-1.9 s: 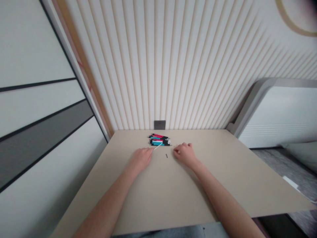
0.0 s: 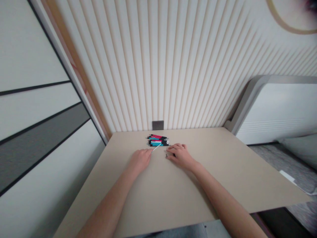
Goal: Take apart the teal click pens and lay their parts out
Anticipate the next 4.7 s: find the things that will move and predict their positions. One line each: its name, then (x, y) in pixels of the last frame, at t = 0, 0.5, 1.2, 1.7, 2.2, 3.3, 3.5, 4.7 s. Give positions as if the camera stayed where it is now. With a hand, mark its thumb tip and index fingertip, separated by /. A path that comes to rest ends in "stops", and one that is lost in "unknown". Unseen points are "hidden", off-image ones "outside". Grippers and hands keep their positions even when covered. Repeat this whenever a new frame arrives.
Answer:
teal pen barrel: hidden hidden hidden (151, 151) (156, 155) (166, 153) (167, 152) (160, 158)
white ink refill: (157, 147) (168, 147) (183, 143) (195, 152) (196, 154) stops
left hand: (150, 154)/(153, 152) (151, 155)/(156, 153) (152, 155)/(157, 152) (152, 152)/(155, 148) (155, 148)/(153, 146) (164, 159)/(165, 155) (164, 158)/(164, 155) (151, 156)/(150, 156)
right hand: (168, 157)/(166, 152) (182, 147)/(180, 145) (191, 147)/(189, 149) (201, 157)/(200, 159) (179, 159)/(175, 155) (173, 150)/(170, 148) (174, 149)/(172, 147) (164, 168)/(158, 165)

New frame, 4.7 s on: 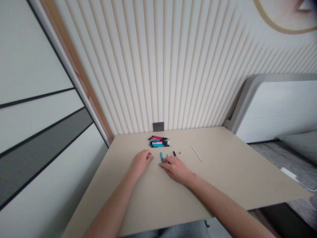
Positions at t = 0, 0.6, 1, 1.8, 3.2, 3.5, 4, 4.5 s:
teal click pen: (160, 145) (160, 145) (160, 145) (161, 145) (165, 151) stops
left hand: (152, 157)/(151, 157) (152, 158)/(151, 157) (152, 158)/(151, 157) (151, 159)/(151, 157) (154, 153)/(157, 150) stops
right hand: (166, 168)/(160, 166) (165, 168)/(160, 164) (164, 168)/(160, 163) (174, 145)/(173, 146) (178, 149)/(177, 157) (178, 150)/(178, 158) (180, 149)/(177, 147) (179, 149)/(175, 150)

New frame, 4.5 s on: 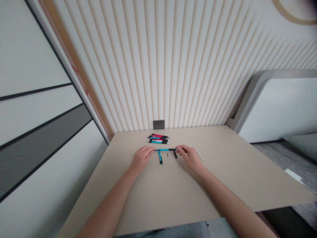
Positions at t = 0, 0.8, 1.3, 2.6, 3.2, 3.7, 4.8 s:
small metal pen tip: (177, 149) (183, 143) (182, 149) hidden hidden hidden hidden
right hand: (179, 148)/(175, 149) (185, 144)/(182, 143) (186, 153)/(180, 148) (177, 152)/(173, 149) (175, 155)/(176, 156) (176, 152)/(175, 155) (173, 155)/(171, 150)

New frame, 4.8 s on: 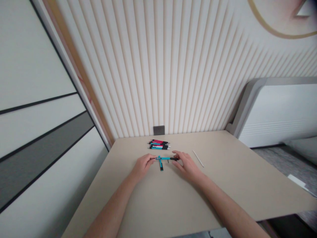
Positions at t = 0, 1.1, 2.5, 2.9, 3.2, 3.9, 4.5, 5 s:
teal click pen: (165, 159) (156, 152) (161, 156) (163, 160) (164, 162) (163, 160) (149, 149) (145, 148)
white ink refill: hidden (169, 154) (166, 178) stops
black pen grip: (174, 159) (179, 156) (175, 172) stops
left hand: (154, 159)/(157, 159) (149, 154)/(151, 152) (153, 157)/(155, 155) (155, 160)/(157, 157) (157, 160)/(157, 157) (155, 158)/(156, 157) (146, 152)/(145, 151) (143, 152)/(143, 152)
right hand: (174, 161)/(172, 156) (178, 158)/(175, 157) (173, 175)/(170, 175) (170, 166)/(167, 160) (169, 167)/(165, 164) (171, 162)/(168, 164) (168, 163)/(165, 164) (153, 163)/(156, 164)

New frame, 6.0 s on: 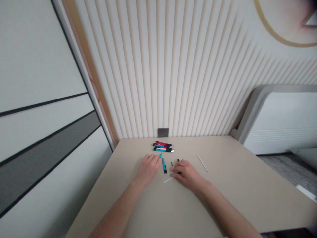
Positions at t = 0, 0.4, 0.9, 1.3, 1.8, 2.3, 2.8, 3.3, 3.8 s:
teal click pen: (160, 156) (165, 159) (167, 159) stops
white ink refill: (168, 180) (169, 181) (170, 176) (172, 171) (170, 163) (170, 162) (206, 159) stops
black pen grip: (179, 173) (177, 174) (181, 172) (182, 169) (182, 164) (184, 165) (218, 169) (216, 172) (186, 165)
left hand: (157, 162)/(158, 165) (162, 168)/(163, 170) (164, 171)/(164, 173) (167, 173)/(164, 173) (162, 163)/(159, 164) (159, 161)/(159, 162) (161, 164)/(161, 166) (161, 164)/(161, 166) (168, 167)/(170, 164)
right hand: (174, 176)/(173, 174) (176, 177)/(173, 174) (178, 174)/(177, 176) (179, 171)/(177, 173) (182, 166)/(177, 166) (181, 165)/(180, 169) (213, 167)/(213, 171) (212, 169)/(210, 172) (185, 166)/(177, 161)

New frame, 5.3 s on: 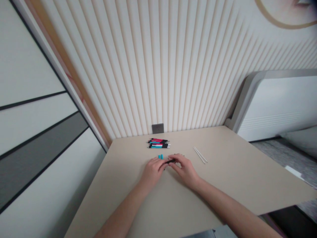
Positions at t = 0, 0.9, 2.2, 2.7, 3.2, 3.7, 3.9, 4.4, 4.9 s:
teal pen barrel: (162, 157) (162, 157) (162, 157) (162, 157) (162, 157) (162, 163) stops
teal click pen: (159, 157) (159, 157) (159, 157) (159, 157) (159, 157) (159, 162) (160, 162) (160, 161) (161, 164)
black pen grip: (171, 161) (176, 154) hidden (177, 154) hidden hidden hidden hidden hidden
left hand: (168, 164)/(170, 163) (166, 163)/(167, 163) (163, 162)/(164, 159) (166, 166)/(168, 166) (159, 161)/(160, 159) (163, 174)/(167, 167) (164, 173)/(167, 169) (164, 173)/(166, 171) (152, 164)/(153, 158)
right hand: (171, 164)/(168, 159) (177, 156)/(175, 151) (175, 163)/(172, 164) (168, 166)/(167, 164) (173, 158)/(175, 161) (171, 159)/(173, 161) (171, 160)/(173, 162) (170, 160)/(173, 162) (169, 162)/(168, 162)

